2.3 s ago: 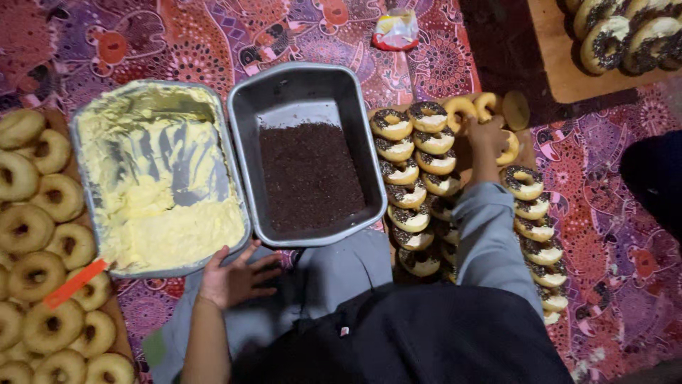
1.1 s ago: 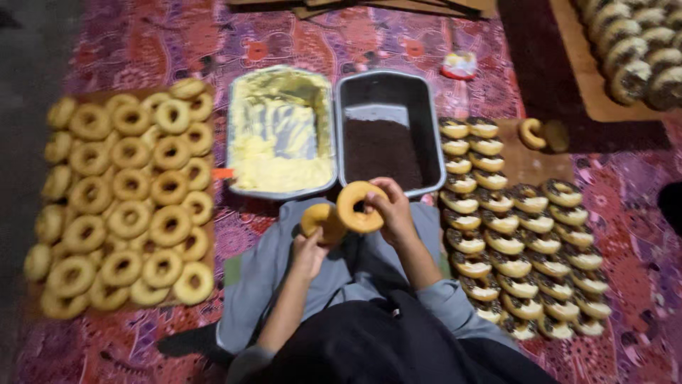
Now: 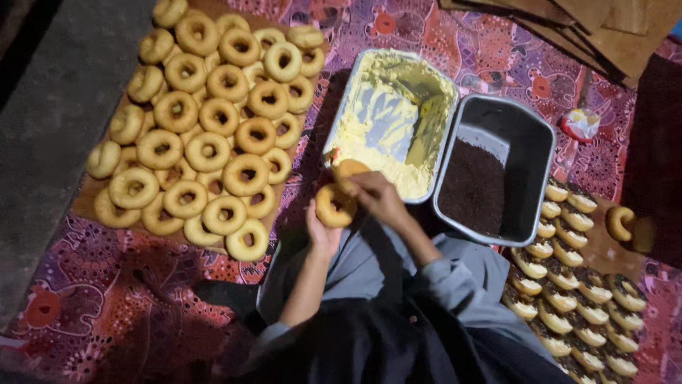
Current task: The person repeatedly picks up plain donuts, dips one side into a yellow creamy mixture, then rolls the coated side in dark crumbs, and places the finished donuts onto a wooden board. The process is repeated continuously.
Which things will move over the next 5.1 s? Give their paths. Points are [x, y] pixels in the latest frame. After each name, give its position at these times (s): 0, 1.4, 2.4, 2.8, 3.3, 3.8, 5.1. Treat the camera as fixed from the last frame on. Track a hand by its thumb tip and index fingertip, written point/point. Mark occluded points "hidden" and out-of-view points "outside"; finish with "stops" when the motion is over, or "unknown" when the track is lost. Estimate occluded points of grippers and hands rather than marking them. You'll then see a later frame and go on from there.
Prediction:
golden ring donut: [352, 176] [403, 195] [457, 180] [532, 239] [594, 270] stops
golden ring donut: [336, 205] [362, 220] [379, 231] [367, 230] [368, 222] [427, 265] [606, 259]
left hand: [310, 200]/[326, 189] [338, 217]/[356, 203] [361, 219]/[381, 215] [354, 219]/[375, 215] [363, 212]/[383, 207] [421, 239]/[429, 238] [395, 215]/[408, 216]
right hand: [353, 194]/[347, 180] [393, 220]/[405, 194] [454, 189]/[457, 179] [557, 254]/[555, 244] [616, 287]/[624, 282] [461, 250]/[442, 238] [621, 272]/[629, 268]

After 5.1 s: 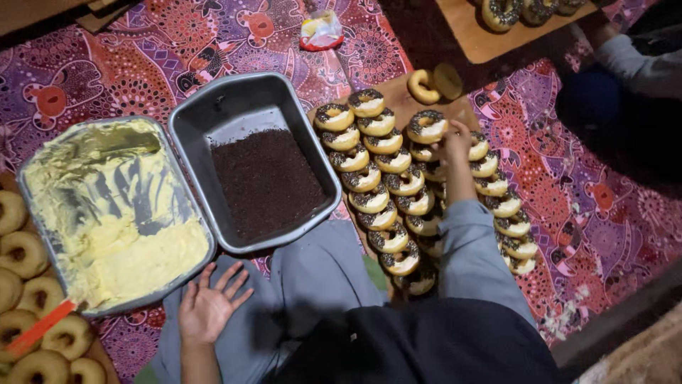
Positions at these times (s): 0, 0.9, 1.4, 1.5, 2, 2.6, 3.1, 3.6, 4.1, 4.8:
golden ring donut: [427, 126] [412, 126] stops
golden ring donut: [423, 86] [416, 69] [261, 265] [224, 298] [118, 318] [114, 276] [118, 353] [182, 317] [167, 321] [247, 183]
golden ring donut: [448, 81] [440, 66] [220, 293] [216, 302] [158, 325] [150, 305] [128, 324] [147, 346] [173, 336] [208, 305]
left hand: [190, 283]/[212, 264] [207, 282]/[230, 266] [208, 287]/[205, 271] [194, 302]/[209, 277] [140, 334]/[150, 309] [125, 315]/[145, 287] [111, 323]/[140, 292] [158, 343]/[153, 318] [148, 332]/[174, 301] [181, 305]/[204, 285]
right hand: [444, 128]/[449, 118] [416, 88]/[433, 75] [265, 274]/[260, 244] [227, 288]/[223, 262] [149, 315]/[128, 299] [134, 293]/[117, 284] [161, 343]/[120, 343] [194, 327]/[191, 300] [197, 341]/[173, 330] [252, 191]/[247, 177]

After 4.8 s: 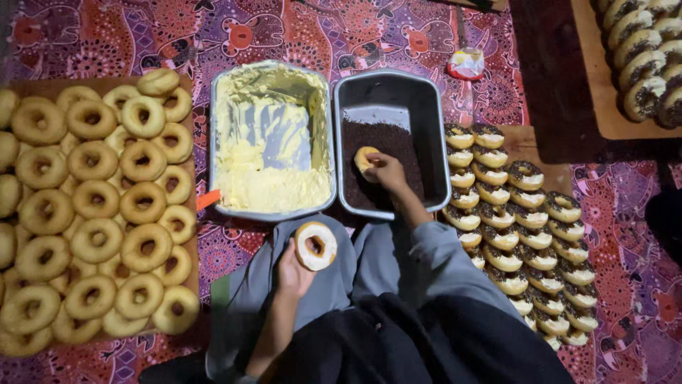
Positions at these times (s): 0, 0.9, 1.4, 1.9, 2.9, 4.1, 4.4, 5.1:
golden ring donut: [369, 162] [541, 150] [526, 152] stops
golden ring donut: [315, 245] [310, 240] [329, 246] [398, 152] [547, 139] [520, 133] stops
golden ring donut: [146, 246] [146, 246] [146, 246] [146, 246] [146, 246] [146, 246] [164, 232] [262, 207]
golden ring donut: [140, 295] [140, 295] [140, 295] [140, 295] [140, 295] [135, 280] [136, 260] [259, 243]
left hand: [289, 237]/[309, 229] [289, 230]/[313, 221] [313, 229]/[333, 228] [312, 227]/[326, 221] [305, 223]/[325, 215] [138, 279]/[121, 292] [166, 232]/[114, 251] [233, 237]/[247, 228]
right hand: [367, 171]/[367, 158] [553, 162]/[569, 152] [486, 171]/[478, 170] [397, 155]/[401, 142] [561, 145]/[571, 138] [363, 243]/[361, 237] [344, 260]/[342, 252] [276, 220]/[275, 200]

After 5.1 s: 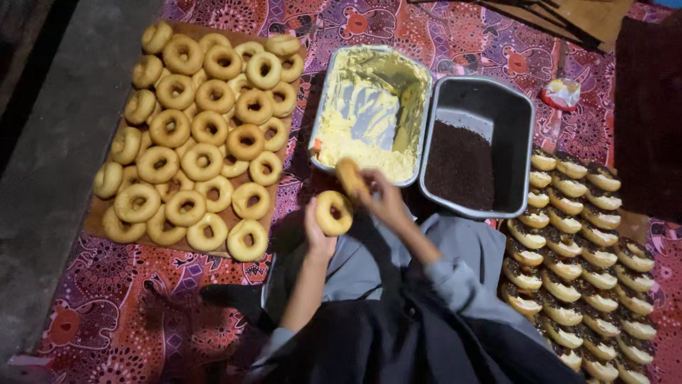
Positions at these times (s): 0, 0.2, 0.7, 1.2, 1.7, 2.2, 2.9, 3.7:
golden ring donut: [351, 179] [361, 159] [352, 177] [344, 200] [404, 191] [457, 174] [652, 265] [677, 229]
golden ring donut: [334, 213] [331, 200] [333, 200] [333, 208] [374, 210] [383, 222] [395, 216] [465, 251]
left hand: [313, 201]/[325, 197] [309, 194]/[324, 188] [310, 197]/[329, 189] [318, 189]/[341, 183] [351, 200]/[370, 191] [355, 211]/[377, 210] [354, 207]/[374, 207] [443, 227]/[463, 245]
right hand: [357, 195]/[360, 178] [359, 169]/[359, 156] [354, 188]/[354, 172] [358, 225]/[349, 205] [388, 219]/[401, 187] [449, 180]/[455, 170] [662, 291]/[669, 283] [481, 242]/[458, 237]

